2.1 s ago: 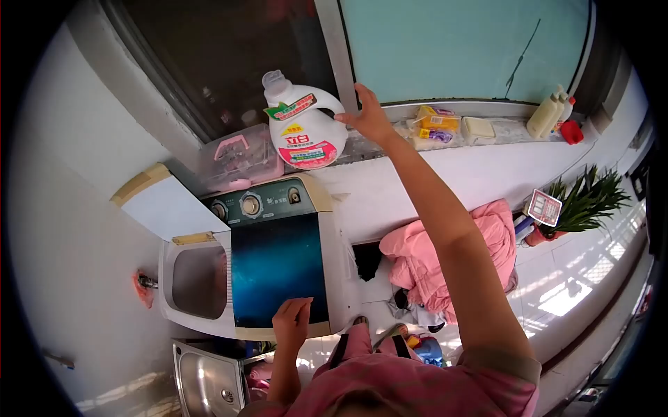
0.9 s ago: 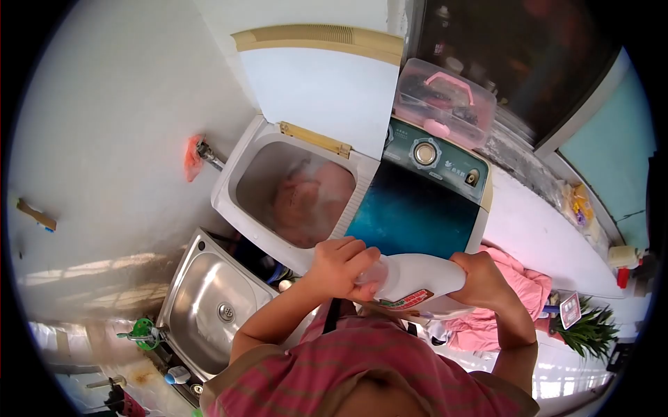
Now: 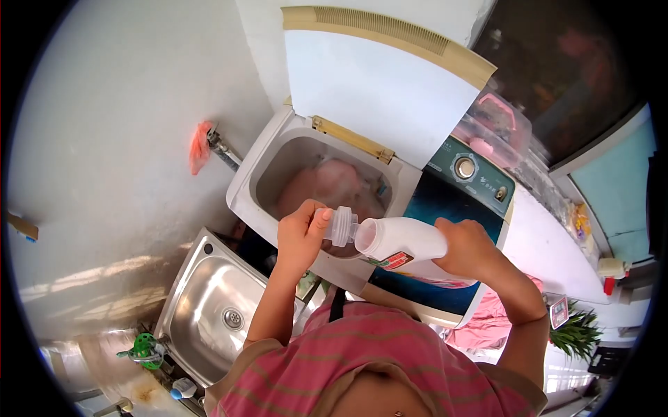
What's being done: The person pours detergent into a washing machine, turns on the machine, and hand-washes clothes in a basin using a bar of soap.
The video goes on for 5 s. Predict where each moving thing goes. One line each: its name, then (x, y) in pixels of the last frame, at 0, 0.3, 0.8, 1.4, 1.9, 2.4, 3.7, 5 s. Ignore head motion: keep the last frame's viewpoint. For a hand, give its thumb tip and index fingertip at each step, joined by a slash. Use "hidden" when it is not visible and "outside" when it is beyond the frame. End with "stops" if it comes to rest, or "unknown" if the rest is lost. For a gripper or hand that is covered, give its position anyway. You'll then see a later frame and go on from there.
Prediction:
white detergent bottle: (413, 248) (414, 243) (419, 240) (415, 245) (419, 247) (420, 243) (465, 250) (492, 261)
clear plastic bottle cap: (340, 226) (265, 214) (266, 239) (266, 249) (282, 245) (313, 229) (475, 232) (531, 241)
left hand: (335, 211)/(327, 216) (240, 211)/(256, 210) (244, 233)/(258, 232) (245, 244)/(259, 243) (262, 239)/(273, 237) (298, 227)/(294, 213) (447, 254)/(453, 216) (502, 270)/(498, 206)
right hand: (434, 254)/(440, 237) (434, 248)/(440, 232) (435, 236)/(435, 225) (431, 239)/(429, 228) (436, 245)/(433, 233) (444, 243)/(443, 228) (478, 256)/(486, 243) (496, 275)/(506, 263)

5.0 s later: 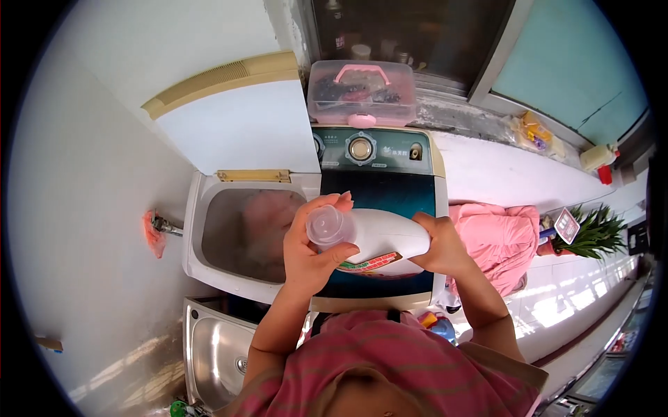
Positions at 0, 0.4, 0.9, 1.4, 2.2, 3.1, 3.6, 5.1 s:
white detergent bottle: (378, 242) (423, 212) (471, 89) (464, 91) stops
clear plastic bottle cap: (328, 226) (433, 154) (486, 42) stops
left hand: (363, 256)/(332, 190) (393, 248)/(354, 159) (345, 269)/(332, 237) (356, 273)/(343, 251) (283, 286)/(280, 277) (272, 280)/(270, 279) (279, 274)/(277, 272) (272, 267)/(270, 269)
right hand: (403, 251)/(411, 234) (454, 212)/(459, 198) (497, 95)/(498, 89) (492, 90)/(505, 83) (330, 252)/(327, 249) (293, 269)/(297, 266) (331, 248)/(327, 244) (369, 173)/(368, 162)

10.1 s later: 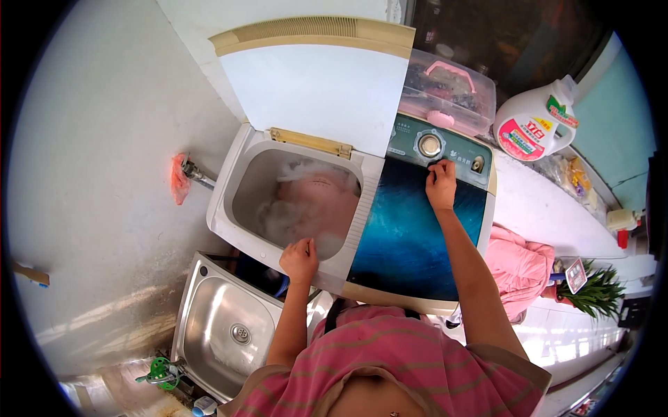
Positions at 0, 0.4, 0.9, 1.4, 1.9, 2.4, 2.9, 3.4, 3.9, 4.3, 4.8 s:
right hand: (433, 173)/(432, 169) (434, 172)/(432, 168) (434, 172)/(432, 168) (433, 173)/(432, 167) (431, 171)/(441, 145) (428, 160)/(429, 128) (474, 209)/(472, 198) (474, 217)/(472, 208) (461, 235)/(459, 226) (406, 278)/(400, 272) (407, 280)/(400, 275)

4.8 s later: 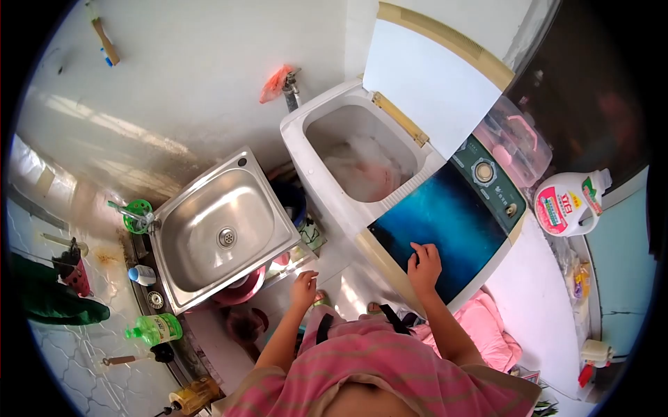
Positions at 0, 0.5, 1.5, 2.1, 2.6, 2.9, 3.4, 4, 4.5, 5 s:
washing machine wash tub lid: (433, 79) (433, 79) (433, 79) (433, 79) (433, 79) (433, 79) (433, 79) (433, 79) (428, 77) (355, 121)
left hand: (315, 280)/(317, 274) (326, 336)/(327, 333) (343, 357)/(341, 355) (325, 338)/(325, 335) (324, 246)/(325, 238) (301, 222)/(303, 215) (267, 187)/(268, 183) (270, 198)/(272, 194) (272, 219)/(274, 215) (286, 272)/(288, 266)
right hand: (416, 255)/(415, 246) (410, 266)/(408, 266) (415, 270)/(414, 271) (412, 268)/(410, 268) (349, 237)/(345, 229) (327, 138)/(326, 131) (287, 81)/(287, 70) (291, 78)/(294, 80) (448, 27)/(460, 21) (344, 154)/(346, 135)

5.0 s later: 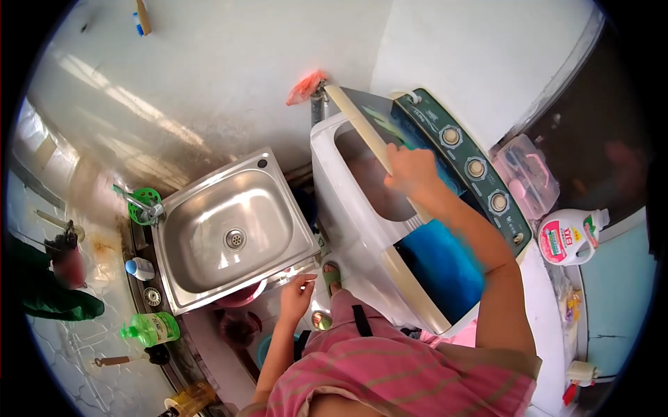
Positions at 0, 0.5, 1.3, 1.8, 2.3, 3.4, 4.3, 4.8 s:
washing machine wash tub lid: (391, 141) (386, 163) (389, 174) (389, 174) (389, 174) (389, 174) hidden hidden
left hand: (312, 284)/(314, 278) (307, 312)/(307, 306) (343, 350)/(341, 345) (352, 368)/(349, 365) (335, 401)/(331, 398) outside (340, 388)/(341, 384) (338, 394)/(343, 391)
right hand: (392, 175)/(397, 157) (355, 216)/(353, 205) (328, 254)/(332, 251) (336, 310)/(337, 307) (340, 301)/(341, 300) (360, 416)/(359, 415) (354, 391)/(351, 381) (350, 412)/(351, 408)

